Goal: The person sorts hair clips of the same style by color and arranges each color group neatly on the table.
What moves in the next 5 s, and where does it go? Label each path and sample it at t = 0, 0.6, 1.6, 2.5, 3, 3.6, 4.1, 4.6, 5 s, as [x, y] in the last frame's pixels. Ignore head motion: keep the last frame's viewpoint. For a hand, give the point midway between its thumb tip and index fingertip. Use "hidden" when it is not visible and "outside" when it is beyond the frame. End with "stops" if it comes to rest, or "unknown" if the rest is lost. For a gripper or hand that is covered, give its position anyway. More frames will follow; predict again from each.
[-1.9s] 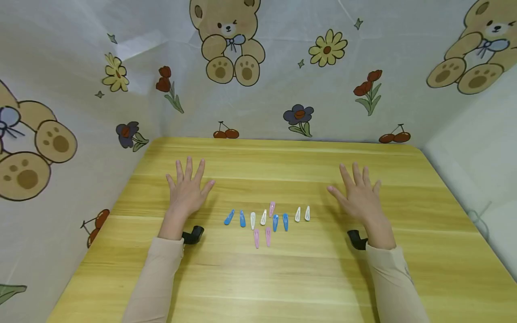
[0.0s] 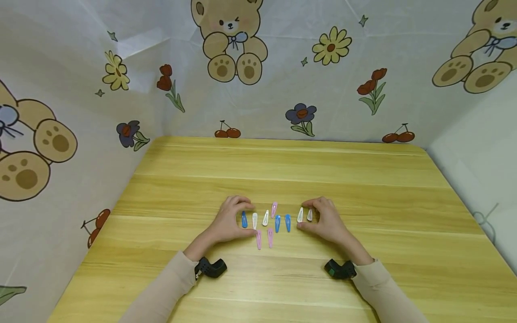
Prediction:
white snap hair clip: [254, 220] [255, 220] [250, 207] [260, 174] [260, 176] stops
white snap hair clip: [300, 214] [300, 215] [302, 205] [270, 173] [266, 177] stops
left hand: [260, 222] [259, 224] [255, 210] [264, 175] stops
right hand: [304, 217] [303, 218] [305, 206] [273, 173] [269, 179] [271, 178] [272, 203] [268, 218] [268, 220]

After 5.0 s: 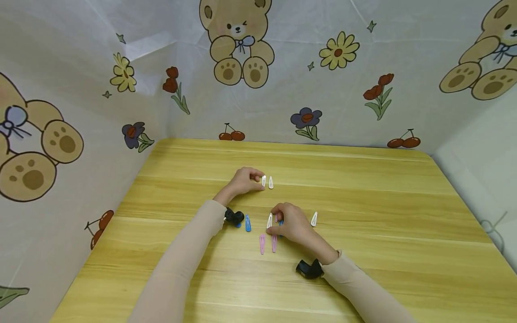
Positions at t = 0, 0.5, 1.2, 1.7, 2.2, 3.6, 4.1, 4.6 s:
white snap hair clip: [270, 222] [270, 215] [280, 171] [277, 178] stops
right hand: [272, 224] [273, 218] [284, 172] [281, 179] [281, 183] [319, 212] [317, 220] [317, 221]

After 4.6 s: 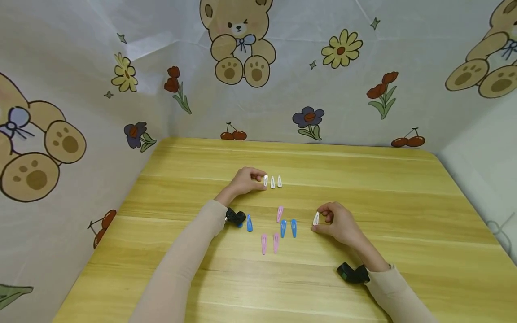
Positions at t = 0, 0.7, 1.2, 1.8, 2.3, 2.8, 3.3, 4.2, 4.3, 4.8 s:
white snap hair clip: [316, 219] [304, 187] [292, 178] [286, 181] stops
left hand: [270, 181] [270, 182] [270, 181] [270, 181] [270, 181] [269, 179] [255, 183] [238, 220] stops
right hand: [319, 221] [307, 190] [296, 179] [289, 183] [289, 183] [293, 181] [294, 197] [251, 218] [251, 219] [251, 222]

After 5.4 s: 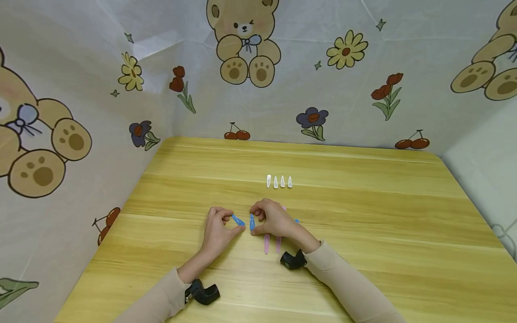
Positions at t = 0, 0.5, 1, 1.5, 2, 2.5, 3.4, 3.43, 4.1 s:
blue snap hair clip: [239, 221] [240, 219] [263, 196] [267, 197] stops
blue snap hair clip: [252, 223] [252, 220] [278, 191] [280, 196] [275, 198] stops
left hand: [242, 222] [244, 219] [266, 196] [272, 198] stops
right hand: [253, 225] [254, 221] [280, 192] [282, 197] [278, 199] [279, 198] [292, 221] [292, 222] [287, 231]

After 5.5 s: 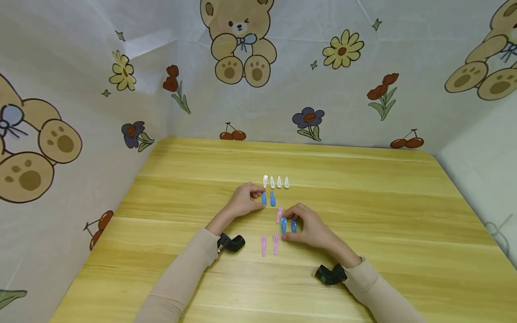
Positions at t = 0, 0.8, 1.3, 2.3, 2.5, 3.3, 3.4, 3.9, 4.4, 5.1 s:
blue snap hair clip: [284, 225] [284, 195] stops
right hand: [286, 227] [286, 196] [285, 199] [284, 199] [284, 199] [294, 198] [297, 203] [299, 230] [297, 233] [296, 233]

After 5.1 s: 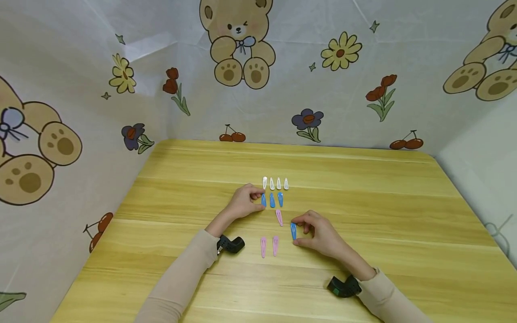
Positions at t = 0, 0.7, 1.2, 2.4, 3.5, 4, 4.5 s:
blue snap hair clip: [293, 231] [295, 202] [290, 196] stops
left hand: [269, 201] [269, 201] [269, 201] [269, 201] [268, 200] [269, 224] [270, 247]
right hand: [296, 234] [298, 205] [294, 196] [291, 201] [293, 203] [286, 218] [283, 220]

